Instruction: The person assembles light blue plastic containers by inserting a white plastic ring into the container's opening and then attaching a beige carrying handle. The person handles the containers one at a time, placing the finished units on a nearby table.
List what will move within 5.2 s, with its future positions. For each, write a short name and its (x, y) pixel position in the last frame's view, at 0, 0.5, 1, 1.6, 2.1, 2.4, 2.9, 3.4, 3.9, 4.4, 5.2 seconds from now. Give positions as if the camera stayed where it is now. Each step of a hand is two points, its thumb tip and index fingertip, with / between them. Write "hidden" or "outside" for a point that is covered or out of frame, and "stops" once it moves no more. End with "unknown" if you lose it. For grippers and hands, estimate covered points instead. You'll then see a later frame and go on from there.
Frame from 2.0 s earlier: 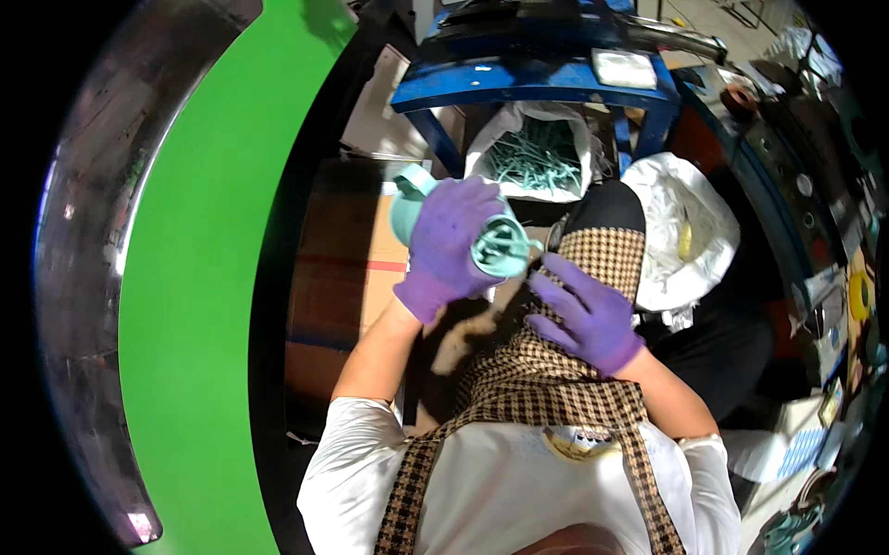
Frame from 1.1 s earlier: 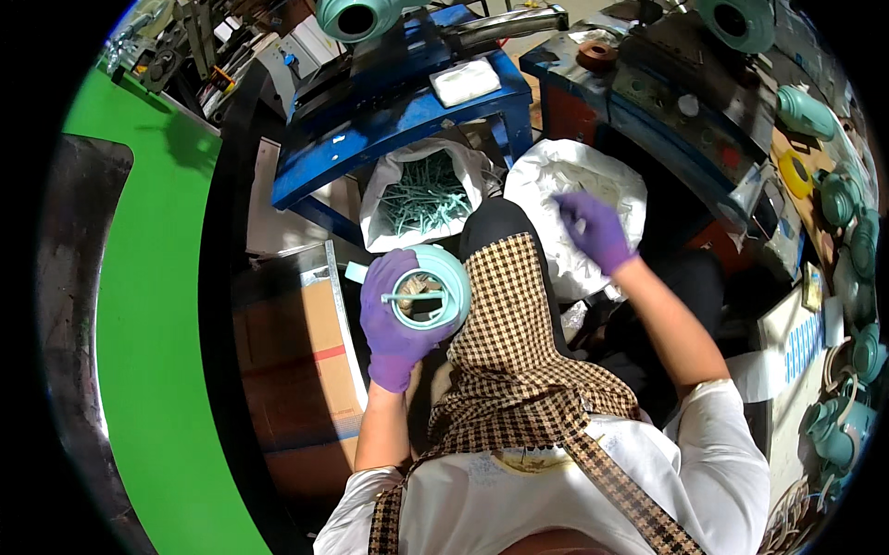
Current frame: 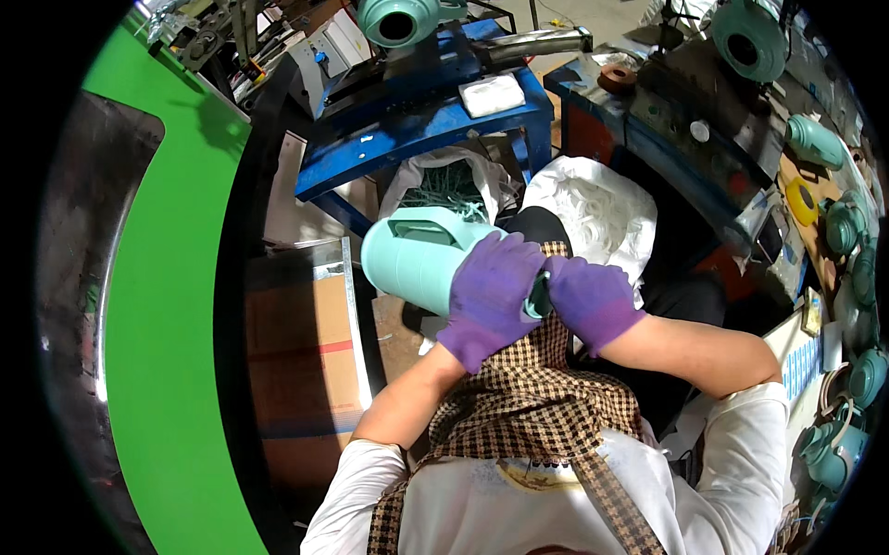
light blue plastic container: (442, 266) (463, 266) (469, 247) (443, 205) (491, 301) (523, 288) (528, 281) (563, 286) (599, 284) (576, 279) (423, 287)
yellow-handled trimming knife: hidden hidden (606, 292) (585, 235) (600, 237) stops
small blue and white sticker: hidden hidden hidden hidden hidden hidden hidden hidden hidden (629, 230) (416, 215)
light blue plastic scrap: (538, 294) (539, 268) (514, 259) hidden hidden hidden hidden hidden hidden hidden hidden
left hand: (538, 297)/(540, 255) (545, 284)/(549, 239) (517, 261)/(518, 219) (423, 256)/(371, 205) (441, 313)/(418, 257) (462, 294)/(448, 251) (494, 307)/(488, 264) (512, 327)/(514, 293) (518, 397)/(549, 399) (530, 388)/(568, 398) (420, 397)/(394, 355)
right hand: (558, 283)/(565, 273) (557, 258)/(560, 250) (595, 281)/(585, 265) (580, 245)/(585, 230) (521, 284)/(521, 269) (466, 331)/(464, 325) (466, 310)/(466, 305) (561, 374)/(552, 357) (779, 383)/(783, 383) (651, 242)/(647, 233) (464, 132)/(461, 69)

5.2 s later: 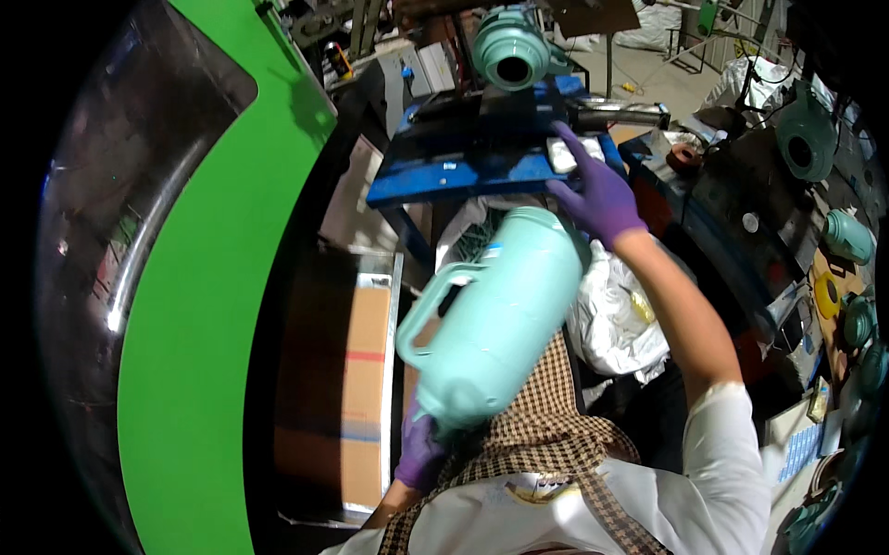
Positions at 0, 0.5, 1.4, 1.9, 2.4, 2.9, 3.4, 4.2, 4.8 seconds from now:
light blue plastic container: (500, 319) (399, 178) (516, 50) stops
light blue plastic container: (511, 49) (566, 158) (654, 363) (596, 299) (659, 135) (664, 124) (812, 147) stops
light blue plastic container: (806, 136) (806, 136) (806, 136) (806, 136) (806, 136) (789, 203) (688, 441) (712, 389) (636, 360)
left hand: (457, 421)/(438, 377) (371, 275)/(345, 235) (658, 344)/(715, 253) (466, 293)/(469, 257) (562, 162)/(547, 140) (580, 152)/(565, 135) (793, 185)/(782, 146) (741, 414)/(763, 373) (693, 254)/(696, 266)
right hand: (554, 186)/(565, 127) (612, 252)/(620, 238) (655, 356)/(683, 283) (784, 177)/(815, 159) (792, 347)/(816, 318) (772, 261)/(797, 218) (730, 496)/(731, 492) (761, 434)/(773, 405) (802, 520)/(794, 523)

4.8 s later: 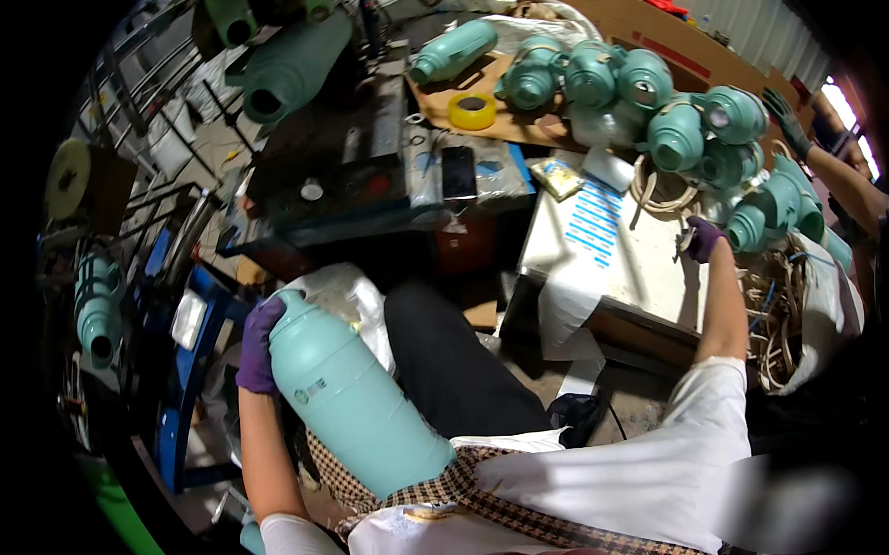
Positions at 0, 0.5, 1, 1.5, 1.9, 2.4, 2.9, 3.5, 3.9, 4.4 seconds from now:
light blue plastic container: (354, 400) (341, 407) (335, 425) (325, 428) (309, 445) (345, 413) (534, 207) (641, 181) (709, 169) (769, 160)
beige carrying handle: hidden hidden (725, 153) (245, 240) (275, 435) (248, 245) (534, 203) hidden hidden hidden
left hand: (277, 302)/(297, 296) (274, 314)/(287, 306) (243, 337)/(263, 323) (248, 338)/(274, 292) (252, 357)/(258, 305) (274, 369)/(281, 350) (324, 445)/(334, 412) (396, 408)/(404, 394) (401, 418)/(405, 409) (402, 400)/(407, 393)
right hand: (689, 215)/(687, 225) (723, 192)/(721, 185) (696, 185)/(709, 173) (326, 286)/(307, 278) (330, 418)/(301, 400) (366, 239)/(308, 262) (664, 212)/(641, 187) (654, 315)/(649, 314) (584, 455)/(578, 457) (657, 552)/(651, 540)

